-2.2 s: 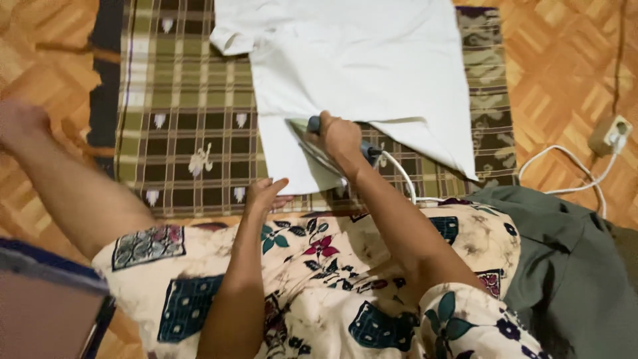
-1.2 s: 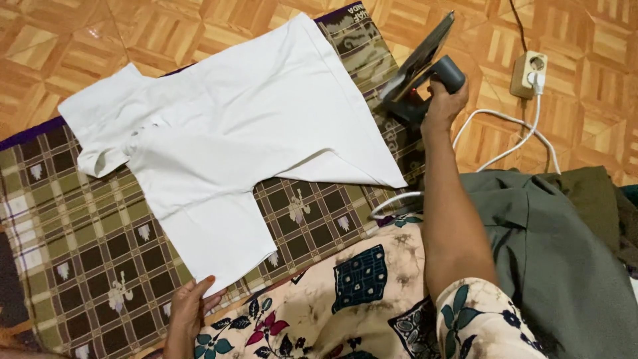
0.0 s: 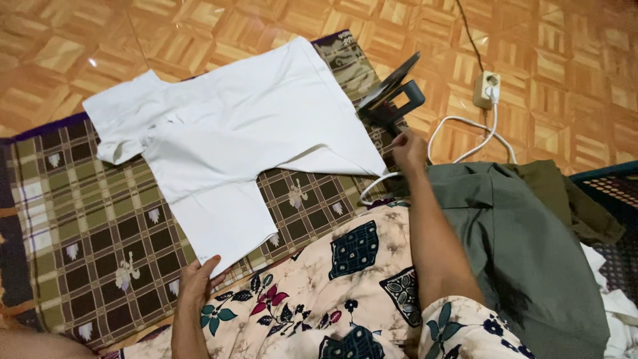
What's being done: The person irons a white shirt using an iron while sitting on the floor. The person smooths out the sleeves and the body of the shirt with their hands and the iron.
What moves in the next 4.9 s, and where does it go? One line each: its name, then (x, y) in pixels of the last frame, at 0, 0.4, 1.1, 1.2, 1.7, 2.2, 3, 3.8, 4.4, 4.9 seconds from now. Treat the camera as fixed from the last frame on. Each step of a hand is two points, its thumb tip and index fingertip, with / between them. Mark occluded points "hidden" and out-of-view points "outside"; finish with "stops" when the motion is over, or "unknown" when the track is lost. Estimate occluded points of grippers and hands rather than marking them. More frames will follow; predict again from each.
white T-shirt with logo: (231, 135) (240, 152) (217, 246) (227, 241) (225, 242) (224, 242) (222, 236) (224, 239) (227, 242) (229, 235)
electric iron with dark handle: (392, 95) (392, 95) (392, 95) (392, 95) (392, 95) (392, 95) (389, 89) (313, 166) (308, 162) (317, 125)
left hand: (219, 259)/(215, 258) (150, 284)/(143, 271) unknown
right hand: (403, 147)/(394, 143) (360, 170)/(356, 170) (371, 269)/(370, 266) (353, 226)/(354, 229) (334, 164)/(348, 158) (332, 180)/(344, 170) (398, 94)/(408, 88) (291, 172)/(306, 160) (296, 178)/(303, 164) (302, 132)/(315, 119)

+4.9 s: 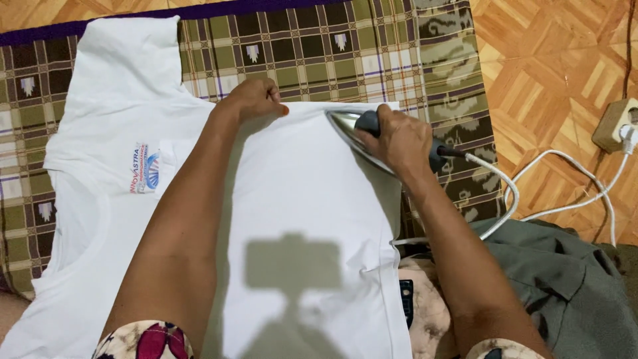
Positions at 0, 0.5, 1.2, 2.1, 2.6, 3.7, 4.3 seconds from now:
white T-shirt with logo: (234, 244) (237, 240) (239, 238) (216, 254) (215, 246) (212, 244) (206, 262)
electric iron with dark handle: (384, 140) (401, 133) (394, 165) (278, 159) (289, 186) (230, 120) (365, 159)
left hand: (282, 111)/(275, 105) (279, 106)/(280, 97) (75, 211)/(37, 209) (60, 198)/(45, 203) (160, 107)/(185, 96) (142, 129)/(132, 113) (188, 187)/(155, 168)
right hand: (358, 138)/(382, 125) (370, 124)/(397, 113) (353, 156)/(388, 139) (262, 150)/(287, 131) (275, 192)/(303, 175) (198, 113)/(222, 99) (352, 129)/(388, 130)

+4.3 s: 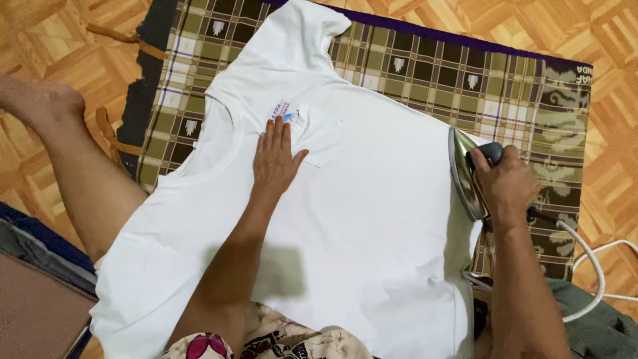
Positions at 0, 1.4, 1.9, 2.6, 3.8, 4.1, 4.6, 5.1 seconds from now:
white T-shirt with logo: (309, 214) (302, 206) (299, 205) (304, 215) stops
electric iron with dark handle: (480, 177) (365, 139) (359, 122) (348, 135) (343, 156) (345, 152) (353, 162) (345, 162)
left hand: (308, 150)/(287, 125) (284, 132)/(284, 133) (290, 123)/(288, 126) (271, 148)/(270, 149) (270, 155)/(271, 155) (256, 164)/(258, 165) (236, 161)/(225, 156) (229, 166)/(222, 163)
right hand: (469, 151)/(498, 163) (340, 127)/(366, 125) (332, 106)/(358, 102) (323, 132)/(346, 124) (319, 157)/(342, 146) (320, 153)/(343, 143) (329, 157)/(352, 148) (324, 162)/(345, 152)

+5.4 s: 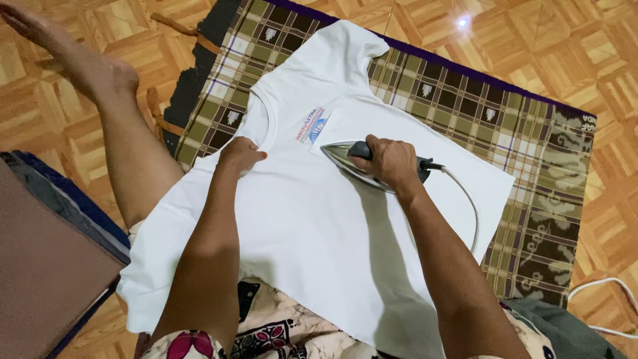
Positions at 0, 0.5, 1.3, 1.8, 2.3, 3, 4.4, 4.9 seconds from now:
white T-shirt with logo: (324, 211) (323, 214) (321, 212) (319, 210) (317, 207) (321, 206) (325, 205) (350, 211)
electric iron with dark handle: (372, 164) (381, 175) (367, 161) (372, 151) (380, 139) (484, 193) (581, 169) (584, 168)
left hand: (265, 156)/(256, 152) (264, 158)/(256, 153) (265, 160)/(256, 156) (263, 159)/(255, 158) (263, 158)/(255, 157) (262, 157)/(250, 154) (255, 149)/(245, 153) (258, 190)/(251, 175)
right hand: (353, 162)/(371, 154) (363, 174)/(383, 165) (347, 164)/(365, 153) (352, 148)/(373, 139) (360, 131)/(382, 125) (474, 166)/(498, 179) (583, 179)/(602, 178) (543, 225)/(549, 213)

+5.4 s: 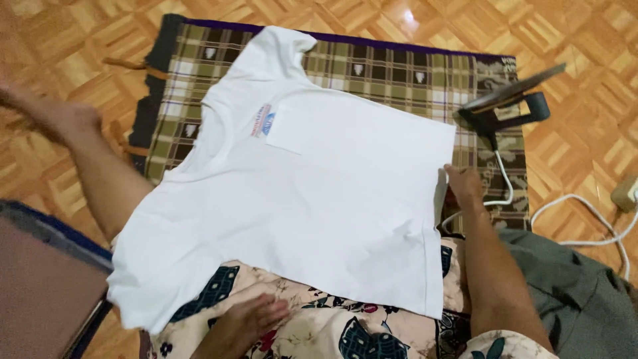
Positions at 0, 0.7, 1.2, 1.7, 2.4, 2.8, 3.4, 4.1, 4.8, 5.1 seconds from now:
white T-shirt with logo: (299, 194) (299, 215) (320, 99) (374, 93) (293, 204) (279, 208) (270, 206) (276, 171) (278, 166) (281, 163)
left hand: (268, 293)/(278, 293) (235, 262)/(240, 254) outside (261, 34)/(272, 14) (241, 261)/(241, 243) (121, 275)/(120, 266) (264, 181)/(253, 172) (380, 99)/(379, 97) (376, 101)/(379, 101) (382, 108)/(383, 106)
right hand: (446, 166)/(456, 184) (495, 246)/(490, 194) unknown

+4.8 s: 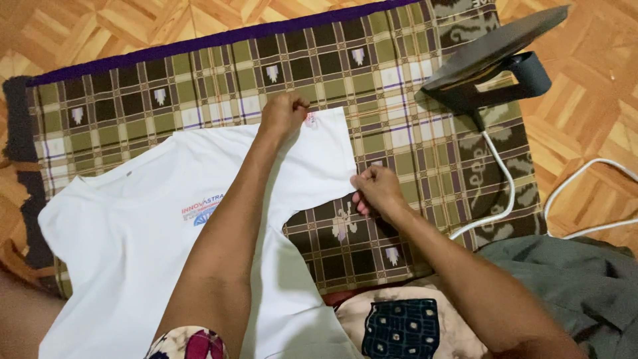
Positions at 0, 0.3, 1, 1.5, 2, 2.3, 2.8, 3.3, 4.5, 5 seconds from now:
left hand: (303, 111)/(308, 109) (312, 121)/(312, 118) (333, 114)/(324, 108) (333, 100)/(335, 99) (332, 103)/(328, 101) (330, 98)/(327, 98) (326, 146)/(311, 122) (309, 137)/(295, 111) (151, 172)/(134, 149) (112, 173)/(108, 175)
right hand: (356, 179)/(361, 184) (349, 186)/(358, 187) (344, 183)/(352, 180) (356, 173)/(354, 181) (350, 170)/(355, 177) (351, 174)/(358, 182) (337, 161)/(334, 141) (317, 130)/(317, 106) (272, 146)/(278, 114) (241, 159)/(239, 132)

